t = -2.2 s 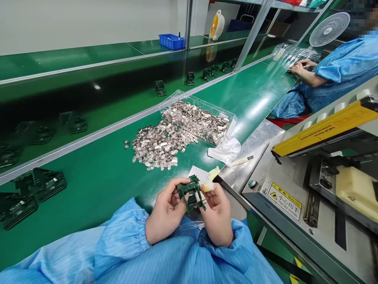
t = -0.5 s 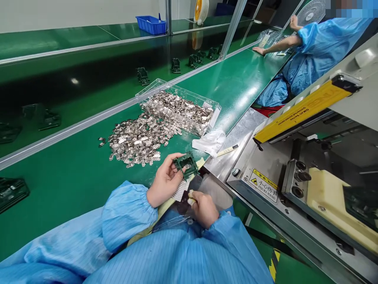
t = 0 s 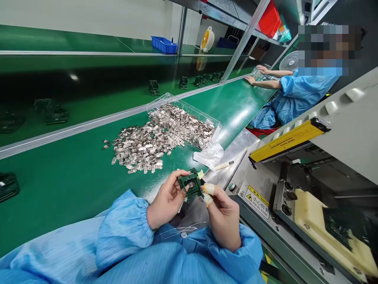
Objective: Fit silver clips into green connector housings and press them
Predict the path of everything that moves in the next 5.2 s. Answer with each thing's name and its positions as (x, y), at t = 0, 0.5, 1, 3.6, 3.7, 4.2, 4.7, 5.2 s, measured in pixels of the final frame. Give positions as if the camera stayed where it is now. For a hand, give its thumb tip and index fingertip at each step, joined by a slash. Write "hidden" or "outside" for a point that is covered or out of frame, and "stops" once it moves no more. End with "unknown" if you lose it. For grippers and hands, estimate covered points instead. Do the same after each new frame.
green connector housing: (191, 185) (194, 188) (194, 197) hidden hidden hidden hidden hidden
green connector housing: (346, 226) (346, 226) (346, 226) (135, 84) (140, 89) stops
green connector housing: (52, 110) (52, 110) hidden hidden hidden (86, 105) (96, 201) (100, 205)
left hand: (190, 187)/(189, 175) (189, 191)/(191, 178) (189, 202)/(189, 185) (142, 90)/(126, 80) (131, 94)/(115, 82) (98, 107)/(96, 100) (118, 202)/(114, 175) (115, 210)/(113, 185)

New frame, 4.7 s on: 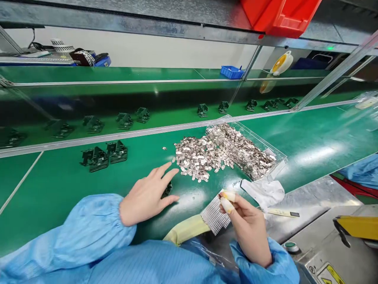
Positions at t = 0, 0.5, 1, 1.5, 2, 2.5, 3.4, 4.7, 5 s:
green connector housing: (167, 188) (164, 191) (203, 200) (205, 211) (207, 216) (205, 222) (230, 205) (231, 208) (234, 216)
left hand: (173, 196)/(175, 173) (168, 201)/(170, 180) (211, 218)/(203, 192) (207, 221)/(207, 200) (204, 215)/(207, 203) (206, 220)/(206, 210) (235, 213)/(230, 196) (230, 210)/(228, 196) (231, 217)/(232, 202)
right hand: (223, 202)/(220, 196) (212, 217)/(211, 215) (210, 223)/(216, 215) (214, 224)/(212, 219) (209, 225)/(208, 218) (208, 220)/(214, 224) (221, 229)/(216, 235) (246, 239)/(239, 234) (240, 225)/(236, 219)

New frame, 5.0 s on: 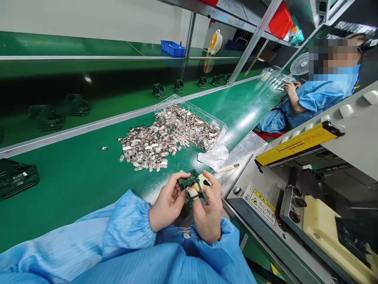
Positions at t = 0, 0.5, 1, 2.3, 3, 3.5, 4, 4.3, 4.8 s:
green connector housing: (357, 239) (357, 239) (357, 239) (236, 218) (150, 81) (140, 95) stops
green connector housing: (192, 187) (192, 190) (225, 217) (350, 236) stops
green connector housing: (77, 105) (77, 105) (77, 105) (77, 105) (77, 105) (103, 111) (125, 115) (118, 191) (124, 202)
left hand: (189, 190)/(189, 176) (192, 196)/(193, 184) (245, 235)/(247, 216) (237, 229)/(248, 208) (156, 94)/(147, 79) (124, 99)/(111, 86) (124, 116)/(129, 107) (132, 201)/(136, 177) (135, 211)/(130, 177)
right hand: (198, 193)/(193, 189) (204, 196)/(208, 182) (246, 246)/(262, 212) unknown

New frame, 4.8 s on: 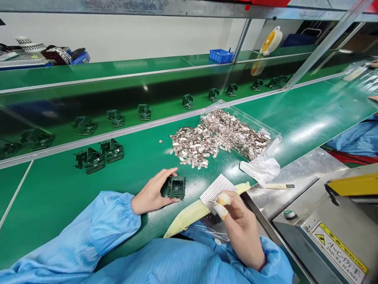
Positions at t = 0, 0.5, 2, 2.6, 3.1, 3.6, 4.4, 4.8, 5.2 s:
green connector housing: (175, 188) (210, 197) (213, 215) (218, 225) (242, 187) (242, 185) (246, 187) (240, 178) (234, 180)
left hand: (179, 199)/(179, 170) (211, 209)/(210, 185) (209, 214)/(213, 201) (211, 221)/(217, 209) (240, 190)/(235, 176) (242, 192)/(236, 178) (240, 192)/(240, 179) (235, 183)/(232, 169) (233, 187)/(227, 171)
right hand: (217, 205)/(216, 206) (215, 210)/(213, 209) (213, 216)/(222, 218) (218, 223)/(227, 227) (220, 207)/(219, 215) (221, 213)/(217, 216) (226, 216)/(223, 221) (220, 216)/(220, 222) (220, 220)/(222, 228)

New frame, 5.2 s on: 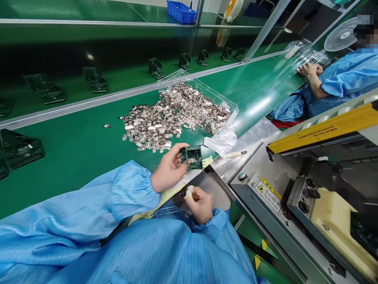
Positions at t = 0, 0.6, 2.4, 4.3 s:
green connector housing: (377, 237) (377, 237) outside (144, 65)
green connector housing: (192, 158) (185, 166) outside hidden
left hand: (195, 163)/(190, 149) (189, 170)/(184, 157) outside (151, 70)/(139, 59)
right hand: (187, 195)/(190, 201) (205, 192)/(201, 193) outside (205, 147)/(201, 142)

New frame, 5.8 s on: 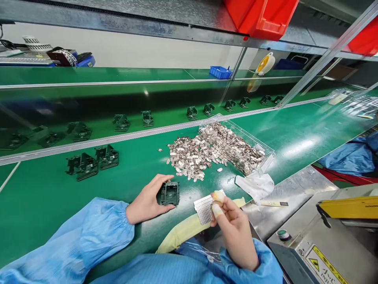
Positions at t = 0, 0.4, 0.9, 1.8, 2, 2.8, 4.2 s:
green connector housing: (169, 193) (210, 205) (214, 211) (214, 215) (214, 215) (213, 221) (229, 208)
left hand: (175, 204)/(176, 178) (218, 222)/(210, 194) (215, 221)/(212, 197) (211, 216)/(212, 202) (211, 215)/(212, 203) (212, 222)/(213, 208) (231, 210)/(223, 197)
right hand: (213, 204)/(211, 199) (226, 216)/(224, 211) (214, 215)/(213, 212) (215, 219)/(216, 216) (214, 218)/(215, 219) (218, 221)/(222, 220) (218, 227)/(214, 227)

